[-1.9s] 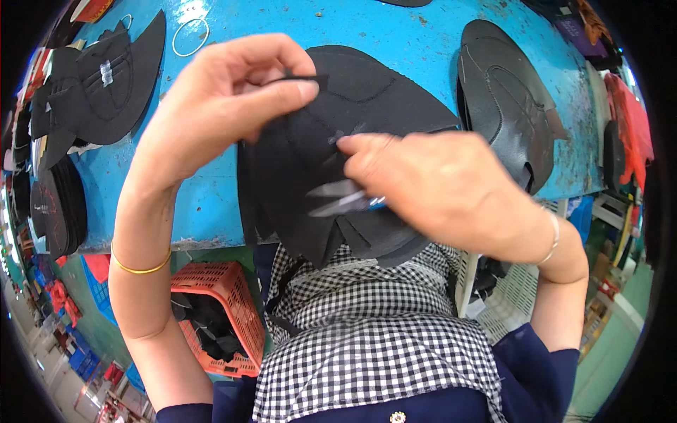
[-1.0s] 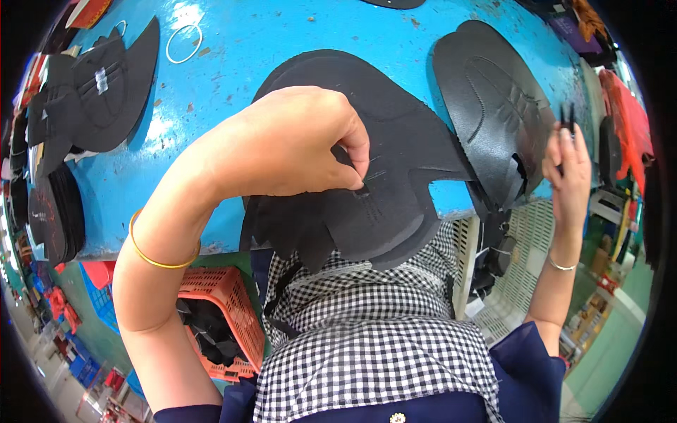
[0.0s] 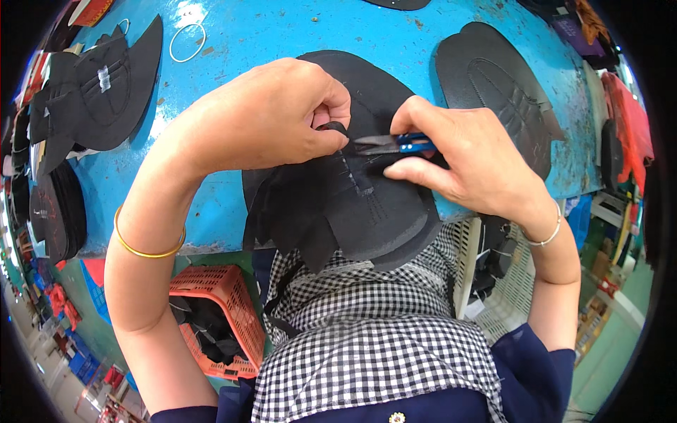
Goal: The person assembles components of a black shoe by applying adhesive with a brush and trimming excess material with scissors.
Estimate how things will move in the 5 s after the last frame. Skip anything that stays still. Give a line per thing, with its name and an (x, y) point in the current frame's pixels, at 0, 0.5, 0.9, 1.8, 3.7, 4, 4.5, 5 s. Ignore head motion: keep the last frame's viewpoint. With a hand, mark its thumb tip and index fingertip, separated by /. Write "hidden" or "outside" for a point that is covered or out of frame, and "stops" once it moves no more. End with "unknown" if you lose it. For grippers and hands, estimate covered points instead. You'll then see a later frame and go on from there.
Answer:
blue thread snips: (400, 145) (366, 187) (384, 191) (412, 198) hidden (579, 127) (377, 181) (368, 153)
black fabric tape strip: (334, 130) (315, 100) (203, 180) (371, 166) (216, 192) (243, 216) (333, 128) (336, 122)
black shoe upper: (354, 164) (354, 164) (367, 104) (503, 114) hidden hidden hidden hidden
black shoe upper: hidden hidden (337, 207) (337, 207) (521, 104) (502, 107) stops
left hand: (331, 139)/(319, 121) (327, 114)/(315, 114) (278, 58)/(287, 48) (372, 171)/(363, 156) (294, 112)/(283, 114) (341, 169)/(339, 162) (339, 143)/(333, 120) (333, 130)/(327, 111)
right hand: (393, 160)/(405, 139) (382, 188)/(385, 163) (444, 131)/(438, 98) (431, 196)/(435, 187) (591, 143)/(572, 122) (576, 131)/(567, 114) (399, 178)/(405, 173) (391, 153)/(391, 145)

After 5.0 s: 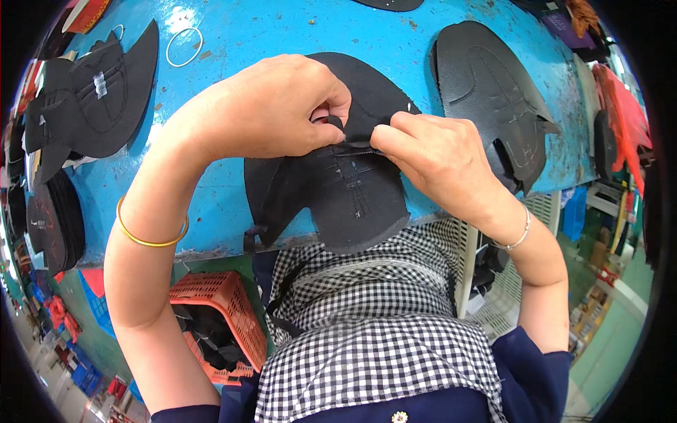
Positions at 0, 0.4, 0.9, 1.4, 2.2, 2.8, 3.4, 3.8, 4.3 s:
blue thread snips: (366, 152) (365, 135) (324, 209) (340, 213) (508, 176) (529, 152) (532, 113) (532, 92) (541, 113)
black fabric tape strip: (333, 123) (330, 120) (322, 110) (435, 398) hidden hidden hidden hidden hidden
black shoe upper: (344, 161) (344, 161) (344, 161) (352, 145) (501, 116) (500, 139) (456, 187) (429, 142) (403, 136)
stack of black shoe uppers: (491, 106) (491, 106) (491, 106) (491, 106) (491, 106) (497, 135) (463, 165) (434, 134) (426, 131)
left hand: (331, 131)/(325, 113) (327, 128)/(327, 113) (331, 123)/(320, 112) outside (529, 89)/(535, 69) (501, 116)/(479, 86) (431, 174)/(433, 126) (412, 112)/(410, 58) (379, 103)/(364, 51)
right hand: (388, 152)/(388, 144) (370, 148)/(386, 127) (344, 204)/(339, 162) (373, 247)/(354, 187) (519, 180)/(518, 166) (516, 157)/(535, 144) (494, 52)/(489, 45) (531, 99)/(534, 87) (517, 122)/(509, 120)

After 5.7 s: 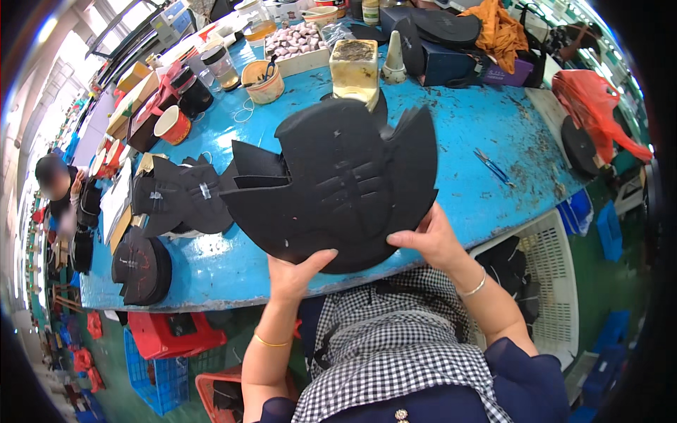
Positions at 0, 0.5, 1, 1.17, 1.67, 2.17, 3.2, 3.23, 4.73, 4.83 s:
white rubber band: (259, 178) (259, 178) (259, 178) (259, 178) (259, 178) (259, 178) (259, 178) (260, 178) (333, 229) (328, 222)
stack of black shoe uppers: (344, 188) (360, 206) (359, 182) (364, 198) (383, 285) (383, 292) (365, 227) stops
left hand: (321, 249)/(292, 211) (336, 258)/(313, 224) (333, 236)/(313, 206) (341, 240)/(310, 202) (331, 306)/(337, 252) (312, 307)/(329, 275) (259, 190)/(256, 186) (258, 188)/(256, 186) (336, 194)/(336, 173) (325, 176)/(305, 148)
right hand: (389, 241)/(389, 192) (400, 241)/(402, 194) (399, 216)/(415, 156) (408, 219)/(428, 146) (441, 243)/(416, 211) (445, 252)/(426, 227) (407, 176)/(405, 160) (410, 174)/(409, 159) (350, 301)/(351, 296) (354, 281)/(348, 279)

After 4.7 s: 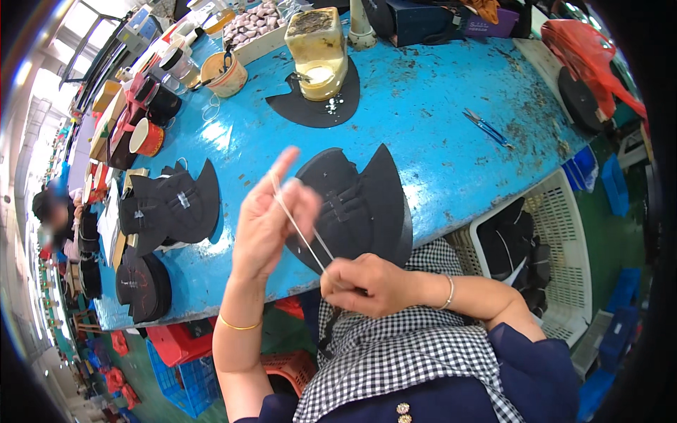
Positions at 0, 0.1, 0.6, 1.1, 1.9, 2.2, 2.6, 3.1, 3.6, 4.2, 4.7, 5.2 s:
black fabric tape strip: hidden hidden hidden hidden hidden hidden (461, 287) (411, 279) (354, 260) (367, 259) (309, 286) (280, 279)
white rubber band: (305, 227) (300, 219) (312, 229) (441, 244) (554, 252) (538, 285) (538, 285) (538, 285) (538, 285) (538, 285) hidden hidden
stack of black shoe uppers: (349, 209) (349, 209) (352, 209) (400, 257) (558, 243) (556, 263) (556, 263) (556, 263) (556, 263) (556, 263) hidden hidden
stack of black shoe uppers: (579, 102) (579, 102) (579, 102) (579, 102) (579, 102) (579, 102) (579, 102) (579, 102) (577, 100) (584, 107) (419, 216) (338, 199)
left hand: (303, 188)/(303, 163) (288, 169)/(267, 140) (340, 203)/(331, 173) (369, 274)/(386, 239) (439, 291)/(450, 277) (424, 282)/(428, 273) (450, 293)/(451, 291) (438, 281)/(436, 277) (369, 249)/(366, 250) (383, 246)/(380, 245) (308, 288)/(303, 290) (281, 247)/(280, 249)
right hand: (333, 302)/(333, 297) (336, 279)/(330, 277) (349, 267)/(330, 259) (472, 213)/(456, 210) (566, 250)/(570, 228) (538, 270)/(540, 260) (467, 297)/(455, 266) (492, 243)/(489, 236) (589, 113)/(583, 122) (593, 124)/(590, 120) (434, 180)/(402, 164) (316, 133)/(307, 120)

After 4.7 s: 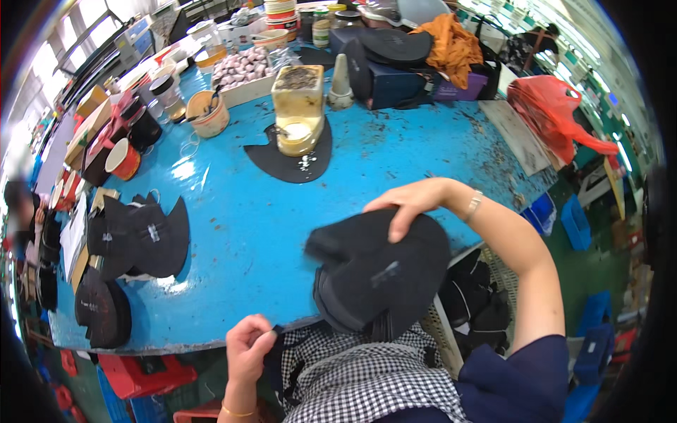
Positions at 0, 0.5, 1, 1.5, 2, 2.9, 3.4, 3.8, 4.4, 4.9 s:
blue thread snips: (445, 188) (445, 188) (445, 188) (444, 183) (417, 211) (351, 250) (360, 247) (314, 292) (462, 186) (368, 281)
black fabric tape strip: (275, 331) (247, 323) (245, 290) (243, 244) (271, 295) (270, 290) (269, 289) (240, 246) (269, 299) (272, 292)
stack of black shoe uppers: (381, 270) (306, 252) (333, 258) stops
left hand: (274, 333)/(269, 335) (249, 292)/(248, 294) (294, 331)/(292, 331) (275, 257)/(269, 252) (335, 270)/(332, 265) (323, 247)/(318, 240) (317, 232)/(312, 234) (266, 196)/(272, 194) (331, 270)/(329, 267) (321, 256)/(315, 246)
right hand: (395, 237)/(367, 222) (290, 188)/(282, 175) (366, 239)/(357, 204) (453, 185)/(457, 175) (415, 224)/(412, 214) (360, 250)/(363, 238) (354, 251)/(358, 237) (340, 277)/(333, 258) (464, 194)/(459, 189) (375, 272)/(375, 263)

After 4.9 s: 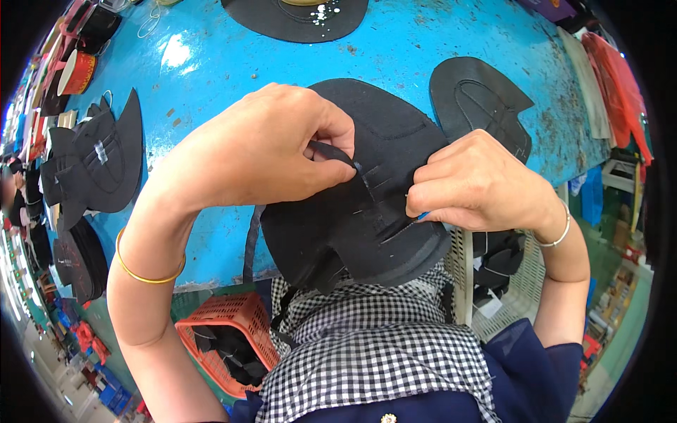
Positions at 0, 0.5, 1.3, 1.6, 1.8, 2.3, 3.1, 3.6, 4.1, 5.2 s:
blue thread snips: (410, 223) (402, 153) (326, 231) (534, 143) (567, 127) (401, 204) (382, 159) (326, 239) hidden (400, 183)
black fabric tape strip: (253, 235) (253, 229) (178, 155) (226, 250) (242, 252) (251, 255) (253, 231) (201, 194) (224, 246) (256, 230)
black shoe upper: (367, 188) (367, 188) (367, 188) (507, 97) (488, 123) (488, 123) (488, 123) (488, 123) hidden hidden
black shoe upper: hidden hidden hidden (365, 187) (365, 187) (365, 187) (365, 187) (365, 187) (520, 99) (486, 107)
left hand: (339, 172)/(329, 152) (330, 162)/(324, 146) outside (315, 165)/(303, 148) (352, 204)/(351, 193) (342, 173)/(332, 148) (325, 161)/(321, 149) (206, 8)/(226, 11) (352, 185)/(340, 179) (350, 153)/(339, 139)
right hand: (423, 209)/(428, 198) (399, 169)/(413, 141) (363, 213)/(368, 195) (581, 122)/(551, 87) (566, 130)/(558, 121) (423, 199)/(421, 189) (384, 166)/(401, 142) (375, 225)/(359, 190) (581, 136)/(564, 108) (410, 187)/(414, 175)

